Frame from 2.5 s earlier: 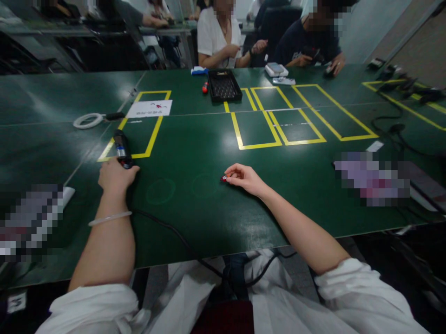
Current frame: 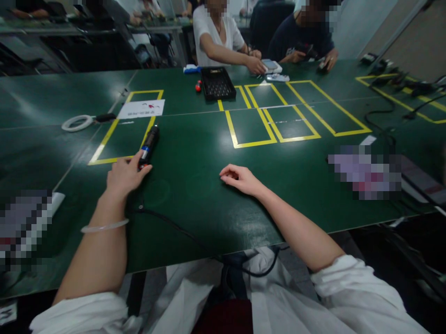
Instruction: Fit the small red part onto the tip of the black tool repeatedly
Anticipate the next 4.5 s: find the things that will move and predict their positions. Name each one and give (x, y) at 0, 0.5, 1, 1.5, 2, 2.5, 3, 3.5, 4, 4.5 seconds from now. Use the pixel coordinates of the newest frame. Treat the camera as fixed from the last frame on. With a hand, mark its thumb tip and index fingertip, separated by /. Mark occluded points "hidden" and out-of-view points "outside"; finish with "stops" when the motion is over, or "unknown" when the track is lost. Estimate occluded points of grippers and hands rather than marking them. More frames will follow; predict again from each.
small red part: hidden hidden (100, 167) (217, 170) (221, 176) stops

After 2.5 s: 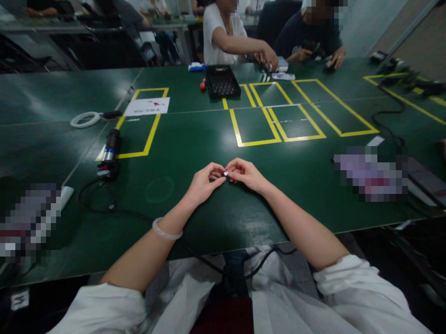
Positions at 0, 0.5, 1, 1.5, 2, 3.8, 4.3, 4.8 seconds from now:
black corded electric screwdriver: (110, 152) (110, 152) (110, 152) (110, 152) (110, 152) hidden (123, 152) hidden

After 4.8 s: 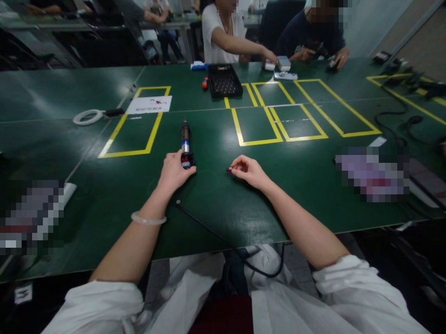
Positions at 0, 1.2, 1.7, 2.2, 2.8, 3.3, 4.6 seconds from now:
black corded electric screwdriver: hidden (224, 156) (224, 158) (223, 156) (221, 155) (184, 147) (108, 146)
small red part: (229, 170) (228, 172) (226, 173) (224, 172) (220, 173) (182, 163) (166, 138)

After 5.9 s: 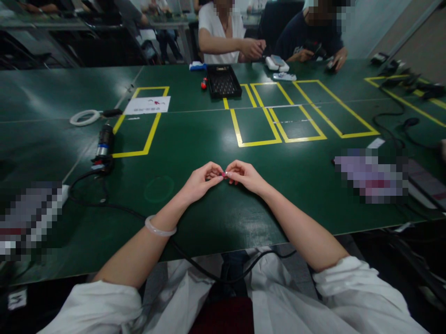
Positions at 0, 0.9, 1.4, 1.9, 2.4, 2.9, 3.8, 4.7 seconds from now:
black corded electric screwdriver: (104, 148) (104, 148) (103, 148) (109, 149) (187, 152) (220, 160) (220, 156) (126, 148)
small red part: (224, 174) (224, 174) (224, 174) (224, 175) (224, 174) (226, 175) (226, 175) (128, 162)
left hand: (225, 178)/(223, 174) (221, 174)/(220, 174) (133, 155)/(107, 147) (131, 166)/(114, 164) (197, 172)/(186, 157) (224, 184)/(219, 165) (227, 177)/(220, 157) (134, 160)/(123, 151)

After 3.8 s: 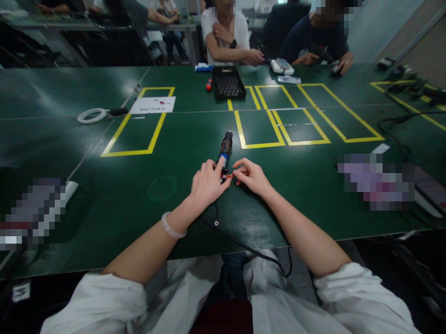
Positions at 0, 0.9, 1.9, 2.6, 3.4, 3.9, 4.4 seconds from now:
black corded electric screwdriver: (224, 158) (132, 147) (128, 147) stops
small red part: (229, 176) (133, 160) (207, 164) (228, 174) stops
left hand: (229, 179)/(223, 158) (139, 159)/(128, 149) (208, 164)/(206, 160) (229, 176)/(227, 173) (228, 177)/(225, 174) (228, 178)/(228, 170) (228, 176)/(225, 172)

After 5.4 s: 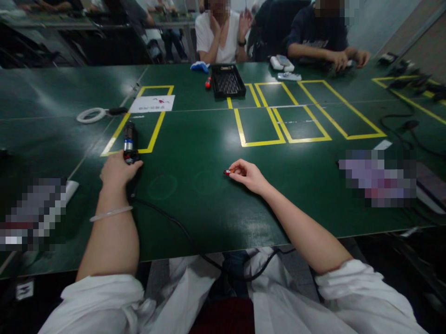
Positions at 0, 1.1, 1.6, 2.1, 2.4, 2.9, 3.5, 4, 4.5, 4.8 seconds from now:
black corded electric screwdriver: (129, 147) (226, 158) (226, 158) (228, 157) (222, 156) (154, 146) (133, 142) stops
small red part: (227, 173) (231, 172) (229, 174) (230, 174) (221, 173) (152, 161) (131, 155) (218, 166) (227, 172) (228, 171)
left hand: (144, 161)/(130, 157) (227, 184)/(223, 162) (227, 184)/(223, 162) (232, 178)/(224, 157) (224, 176)/(217, 156) (158, 162)/(146, 148) (138, 156)/(127, 154) (219, 167)/(220, 163) (227, 168)/(227, 173) (230, 173)/(228, 172)
right hand: (229, 176)/(230, 172) (232, 175)/(236, 172) (232, 174)/(231, 175) (235, 168)/(236, 169) (233, 172)/(231, 170) stops

